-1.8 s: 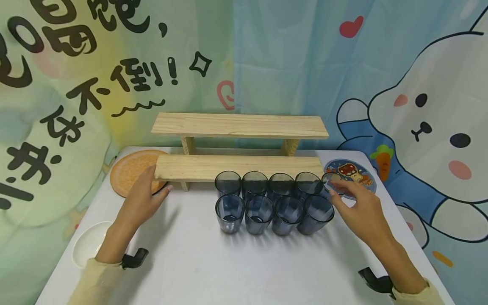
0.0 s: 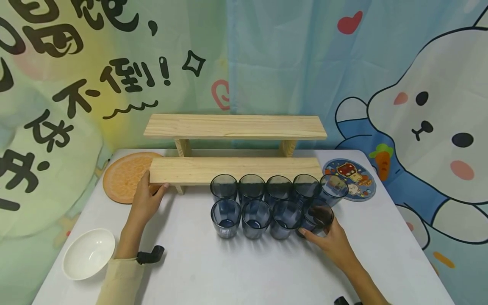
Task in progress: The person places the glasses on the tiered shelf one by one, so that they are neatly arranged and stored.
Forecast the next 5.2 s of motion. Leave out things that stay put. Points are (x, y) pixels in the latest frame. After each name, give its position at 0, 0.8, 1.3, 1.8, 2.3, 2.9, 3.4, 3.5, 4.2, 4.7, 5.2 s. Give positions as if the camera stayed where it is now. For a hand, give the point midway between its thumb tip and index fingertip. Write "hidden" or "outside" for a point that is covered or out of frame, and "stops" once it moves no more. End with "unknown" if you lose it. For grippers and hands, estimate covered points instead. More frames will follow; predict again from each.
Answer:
blue translucent glass: (315, 219) (343, 185) (335, 131) (323, 111) stops
right hand: (310, 216) (333, 186) (330, 133) (320, 112) (316, 112) (332, 100) (322, 164) (314, 181) (287, 211) stops

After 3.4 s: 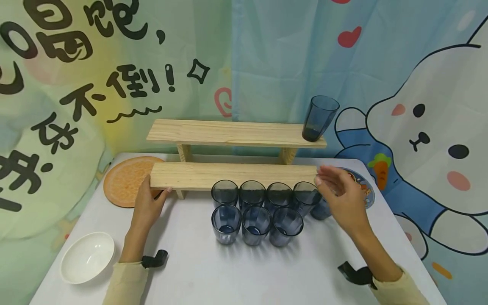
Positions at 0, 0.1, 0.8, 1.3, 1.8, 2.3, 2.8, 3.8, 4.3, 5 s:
blue translucent glass: (286, 226) (286, 226) (286, 226) (287, 226) (288, 227) (302, 213) (309, 149) (286, 117) stops
right hand: (322, 171) (315, 187) (288, 217) (286, 219) (287, 219) (301, 204) (310, 141) (290, 107) (290, 109) (297, 98)

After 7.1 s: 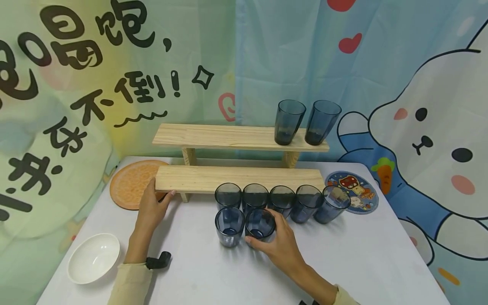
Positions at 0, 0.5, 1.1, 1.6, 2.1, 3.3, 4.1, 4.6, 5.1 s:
blue translucent glass: (260, 228) (260, 229) (261, 228) (269, 195) (265, 139) (253, 120) stops
right hand: (261, 220) (261, 220) (262, 220) (269, 185) (267, 130) (257, 109) (258, 110) (260, 107) (249, 139)

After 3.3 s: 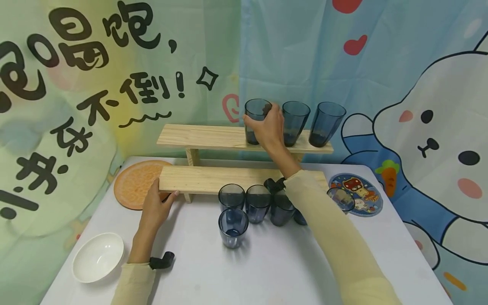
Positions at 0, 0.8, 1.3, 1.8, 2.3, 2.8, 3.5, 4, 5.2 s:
blue translucent glass: (233, 228) (233, 228) (233, 228) (233, 228) (233, 228) (233, 226) (233, 227) (233, 227) (233, 208)
right hand: (262, 110) (262, 111) (264, 108) (254, 140) (244, 210) (238, 217) (237, 221) (237, 222) (235, 200)

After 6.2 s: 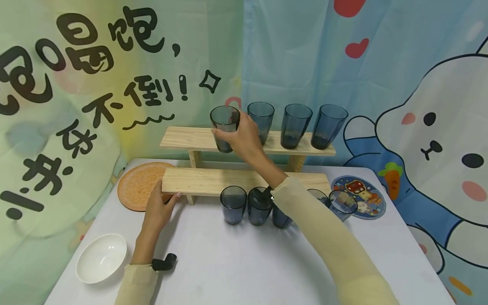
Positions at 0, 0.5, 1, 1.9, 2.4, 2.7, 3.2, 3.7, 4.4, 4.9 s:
blue translucent glass: (342, 205) (342, 205) (342, 205) (342, 205) (342, 205) (342, 205) (338, 208) (338, 208) (340, 208) (355, 188)
right hand: (229, 122) (227, 110) (230, 109) (231, 111) (328, 141) (343, 176) (346, 195) (344, 199) (342, 202) (358, 180)

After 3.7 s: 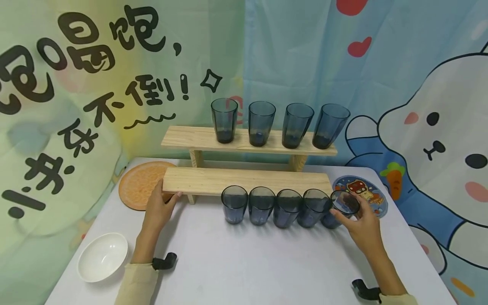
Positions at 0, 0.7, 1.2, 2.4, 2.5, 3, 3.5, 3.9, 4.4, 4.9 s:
blue translucent glass: (340, 208) (342, 208) (357, 188) (217, 148) (210, 143) (188, 125) (180, 118) (183, 120) stops
right hand: (345, 199) (344, 202) (360, 181) (222, 139) (216, 134) (193, 117) (187, 107) (189, 108) (190, 105) (195, 95)

